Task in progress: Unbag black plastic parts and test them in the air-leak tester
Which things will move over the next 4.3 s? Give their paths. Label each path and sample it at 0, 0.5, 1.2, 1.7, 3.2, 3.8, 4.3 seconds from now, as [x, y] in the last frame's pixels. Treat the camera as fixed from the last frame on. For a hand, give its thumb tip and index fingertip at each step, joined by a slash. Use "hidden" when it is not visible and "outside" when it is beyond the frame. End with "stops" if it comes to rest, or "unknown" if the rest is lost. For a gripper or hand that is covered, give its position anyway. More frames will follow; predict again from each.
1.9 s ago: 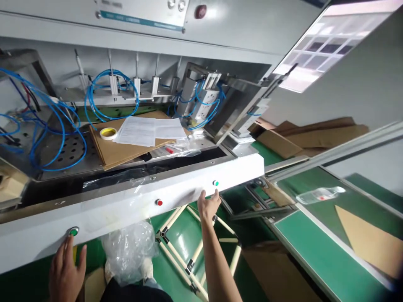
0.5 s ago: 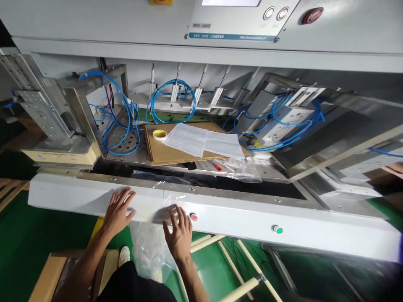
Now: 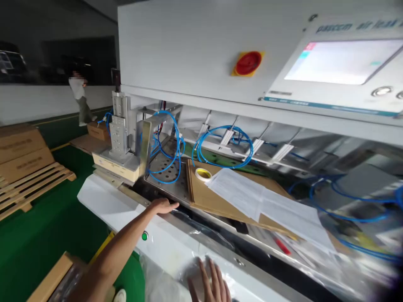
left hand: [179, 204]/[170, 210] [181, 205]/[177, 209] [173, 205]/[169, 210] [168, 204]/[166, 208] [160, 250]/[167, 234] [156, 243]/[163, 230] [153, 241]/[161, 228]
right hand: [194, 277]/[202, 260] [194, 279]/[201, 261] [192, 287]/[196, 263] [190, 286]/[195, 263] [194, 281]/[210, 261] [200, 280]/[211, 264] [202, 284]/[213, 266]

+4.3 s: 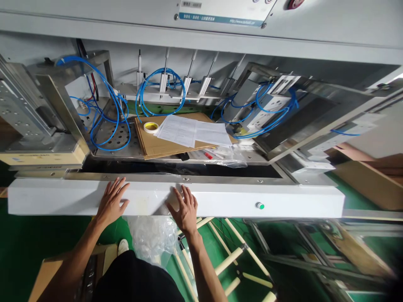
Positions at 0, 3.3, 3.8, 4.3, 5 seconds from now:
black plastic part in a clear bag: hidden [82, 276] [82, 276] [83, 275] outside
left hand: [125, 197]/[129, 185] outside outside outside outside

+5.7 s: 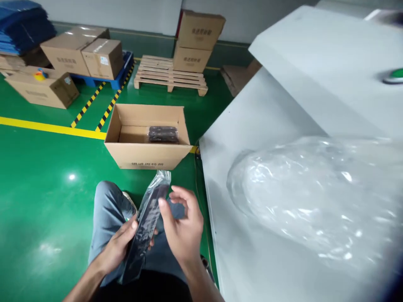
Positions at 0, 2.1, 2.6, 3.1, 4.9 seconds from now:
black plastic part in a clear bag: [145, 228] [123, 199] [124, 205] [121, 202] [139, 252]
left hand: [136, 218]/[149, 223] [113, 195]/[128, 198] unknown
right hand: [163, 199]/[168, 189] [134, 227]/[130, 227] [149, 217]/[147, 217] [147, 220]/[143, 222] [177, 190]/[174, 196]

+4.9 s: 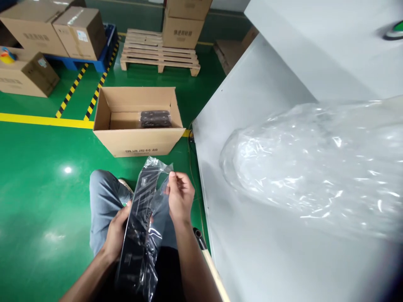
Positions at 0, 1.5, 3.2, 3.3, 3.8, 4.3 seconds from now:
black plastic part in a clear bag: [139, 231] [133, 207] [128, 216] [126, 216] [133, 209] [130, 204]
right hand: [172, 170]/[169, 177] [163, 182]/[160, 182] [170, 168]/[163, 177] [172, 167]/[165, 178] [177, 167]/[172, 172] [173, 189]/[169, 200]

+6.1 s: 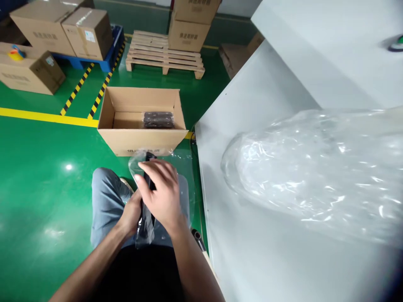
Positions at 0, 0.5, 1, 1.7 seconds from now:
black plastic part in a clear bag: [147, 200] [135, 176] [141, 182] [144, 181]
left hand: [146, 188]/[150, 190] [126, 171]/[141, 178] [132, 172]/[148, 179] [121, 164]/[146, 169]
right hand: [139, 175]/[138, 168] [141, 203]/[142, 208] [121, 226]/[121, 229] [177, 173]/[176, 181]

